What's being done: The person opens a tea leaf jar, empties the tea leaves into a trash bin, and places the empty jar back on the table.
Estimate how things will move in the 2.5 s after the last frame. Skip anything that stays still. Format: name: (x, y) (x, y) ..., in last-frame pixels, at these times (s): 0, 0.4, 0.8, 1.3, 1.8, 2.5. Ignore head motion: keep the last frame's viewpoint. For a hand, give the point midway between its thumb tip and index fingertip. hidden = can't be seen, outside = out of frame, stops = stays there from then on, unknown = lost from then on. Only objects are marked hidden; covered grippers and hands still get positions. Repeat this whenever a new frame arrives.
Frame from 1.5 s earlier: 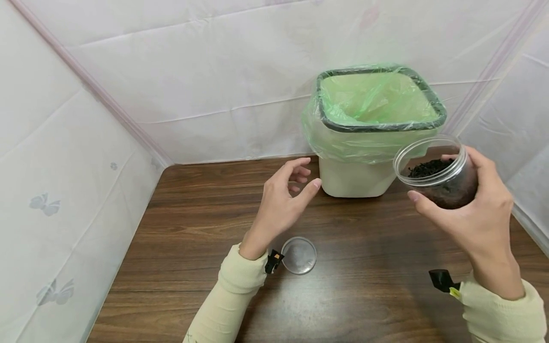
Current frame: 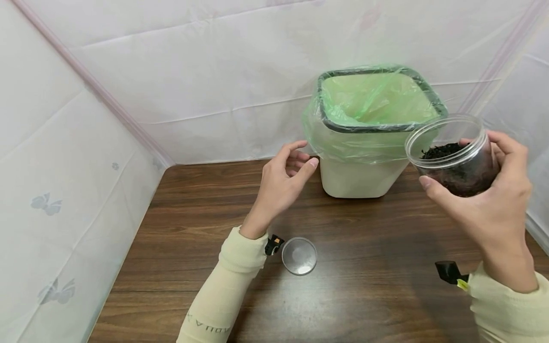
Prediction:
clear plastic tea jar: (453, 156) (453, 151) (453, 147) (450, 140) (452, 134) (451, 123)
left hand: (305, 151) (304, 146) (306, 141) (310, 132) (310, 124) (311, 113)
right hand: (449, 156) (449, 151) (449, 147) (446, 139) (446, 132) (445, 122)

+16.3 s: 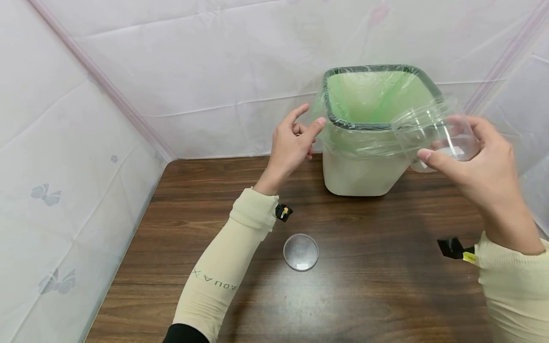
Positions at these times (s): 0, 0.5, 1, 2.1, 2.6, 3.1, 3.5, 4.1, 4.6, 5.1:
clear plastic tea jar: (436, 136) (429, 144) (422, 152) (412, 167) (407, 172) (403, 177) (398, 184) (391, 194) (386, 200) (379, 208)
left hand: (311, 110) (309, 111) (306, 114) (299, 121) (297, 124) (294, 126) (292, 128) (289, 131) (287, 133) (285, 137)
right hand: (428, 137) (423, 148) (418, 151) (408, 166) (399, 171) (393, 177) (389, 183) (381, 193) (376, 198) (369, 206)

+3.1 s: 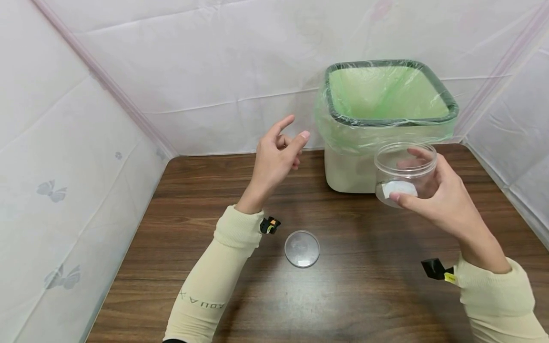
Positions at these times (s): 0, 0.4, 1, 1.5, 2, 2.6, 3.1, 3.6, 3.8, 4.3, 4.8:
clear plastic tea jar: (406, 174) (401, 181) (393, 191) (388, 197) (381, 205) (371, 214) (366, 219) (363, 223) (362, 226) (359, 230) (358, 230)
left hand: (295, 123) (293, 125) (290, 127) (288, 130) (287, 134) (281, 138) (278, 141) (277, 144) (277, 145) (274, 151) (278, 157)
right hand: (395, 174) (391, 181) (383, 190) (378, 196) (371, 204) (363, 214) (357, 219) (355, 225) (355, 228) stops

